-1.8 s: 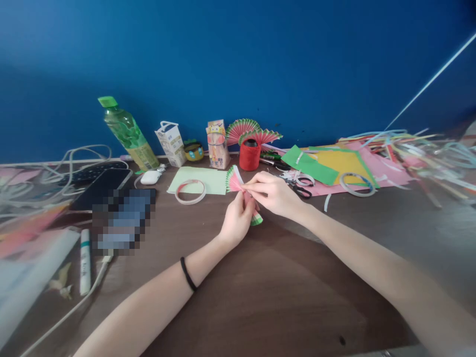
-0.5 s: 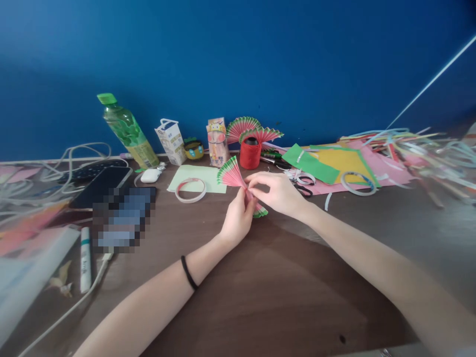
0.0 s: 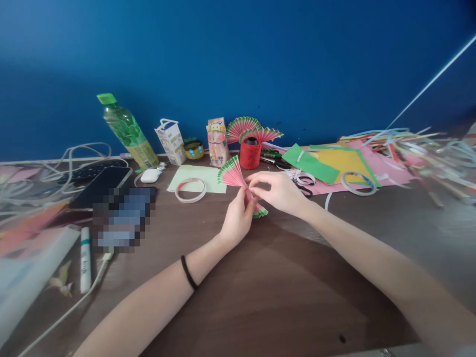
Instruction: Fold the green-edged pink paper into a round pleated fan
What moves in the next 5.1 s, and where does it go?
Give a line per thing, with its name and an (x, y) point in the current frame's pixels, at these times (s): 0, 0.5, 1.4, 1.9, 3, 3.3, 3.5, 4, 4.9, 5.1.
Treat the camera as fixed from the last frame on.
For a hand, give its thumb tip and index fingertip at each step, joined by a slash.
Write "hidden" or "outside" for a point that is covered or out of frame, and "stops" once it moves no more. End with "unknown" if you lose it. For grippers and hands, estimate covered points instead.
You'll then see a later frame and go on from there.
left hand: (255, 198)/(254, 198) (254, 199)/(254, 196) (252, 196)/(254, 199) (248, 190)/(254, 200) (250, 194)/(252, 204) (253, 197)/(253, 206) (253, 198)/(253, 206) (252, 200)/(252, 205) (255, 196)/(254, 199) (256, 198)/(251, 202)

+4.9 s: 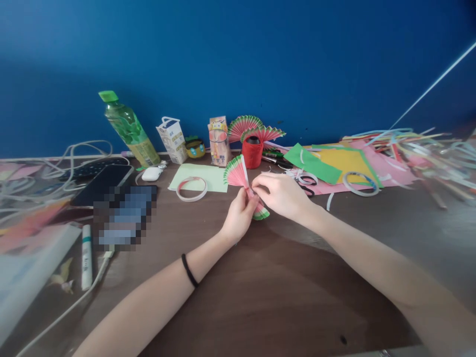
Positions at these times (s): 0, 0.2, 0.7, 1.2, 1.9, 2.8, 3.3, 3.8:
white tape backing strip: (245, 171) (246, 171) hidden hidden (255, 169) (259, 177) (256, 174) (287, 131)
right hand: (258, 187)/(254, 194) (258, 187)/(255, 194) (258, 188)/(255, 195) (257, 189)/(256, 196) (259, 188)/(258, 197) (271, 175)/(270, 180) (255, 185)/(263, 187) (302, 136)/(300, 142)

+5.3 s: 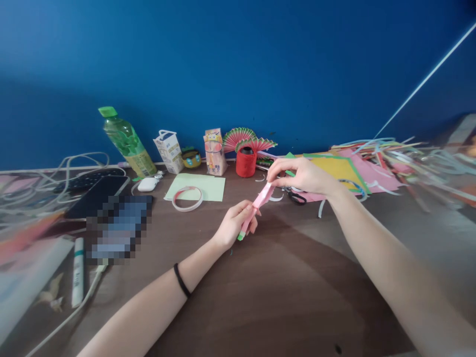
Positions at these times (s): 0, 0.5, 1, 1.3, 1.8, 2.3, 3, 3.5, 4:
green-edged pink pleated paper: (255, 206) (256, 207) (256, 207) (257, 208) (255, 205) (252, 204) (257, 207) (262, 214) (261, 210)
left hand: (253, 204)/(258, 216) (255, 205)/(259, 215) (256, 206)/(260, 214) (256, 207)/(261, 214) (252, 203)/(258, 212) (250, 202)/(257, 211) (254, 205)/(260, 216) (261, 211)/(265, 222) (258, 208)/(264, 219)
right hand: (272, 184)/(272, 184) (272, 184)/(270, 182) (271, 184)/(271, 179) (273, 185)/(269, 175) (275, 171)/(270, 170) (267, 187)/(263, 192) (266, 194)/(269, 196) (273, 203)/(273, 199) (270, 198)/(267, 195)

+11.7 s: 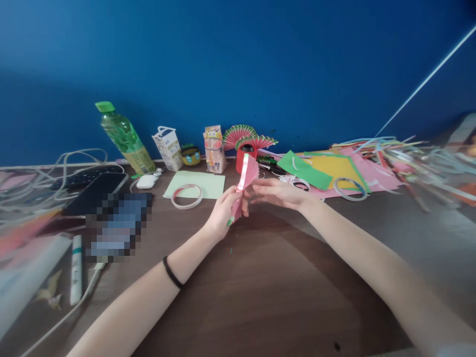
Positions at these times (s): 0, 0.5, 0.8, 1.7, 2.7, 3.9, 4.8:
green-edged pink pleated paper: (242, 189) (247, 191) (247, 192) (247, 194) (247, 180) (252, 197) (250, 186)
left hand: (243, 192)/(247, 197) (248, 191)/(256, 201) (250, 194)/(256, 200) (246, 197)/(254, 207) (235, 180)/(231, 179) (242, 190)/(238, 191) (235, 186)/(232, 189)
right hand: (254, 188)/(243, 189) (254, 183)/(251, 188) (254, 184)/(251, 189) (249, 194)/(244, 191) (251, 179)/(249, 178) (257, 214)/(248, 203) (253, 198)/(249, 190)

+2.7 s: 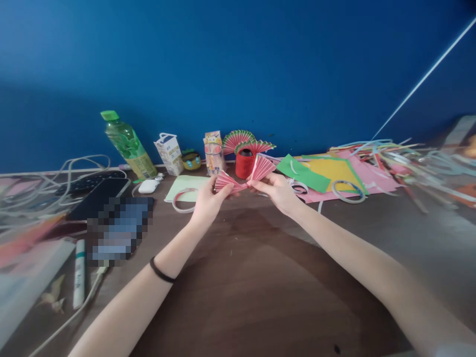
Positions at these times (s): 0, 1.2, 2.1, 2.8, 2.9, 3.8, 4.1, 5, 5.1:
green-edged pink pleated paper: (246, 183) (251, 200) (249, 190) (245, 185) (245, 186) (245, 183) (246, 184) (243, 179) (242, 177)
left hand: (234, 184)/(230, 183) (241, 194)/(238, 194) (235, 190)/(232, 193) (227, 184)/(226, 183) (232, 187)/(232, 186) (240, 187)/(239, 187) (244, 190)/(244, 189) (241, 188)/(240, 188) (239, 188)/(238, 187)
right hand: (250, 183)/(248, 182) (256, 217)/(248, 206) (252, 201)/(248, 193) (252, 196)/(251, 188) (251, 197)/(250, 189) (253, 201)/(249, 192) (253, 199)/(250, 193) (251, 193)/(252, 176) (251, 189)/(255, 182)

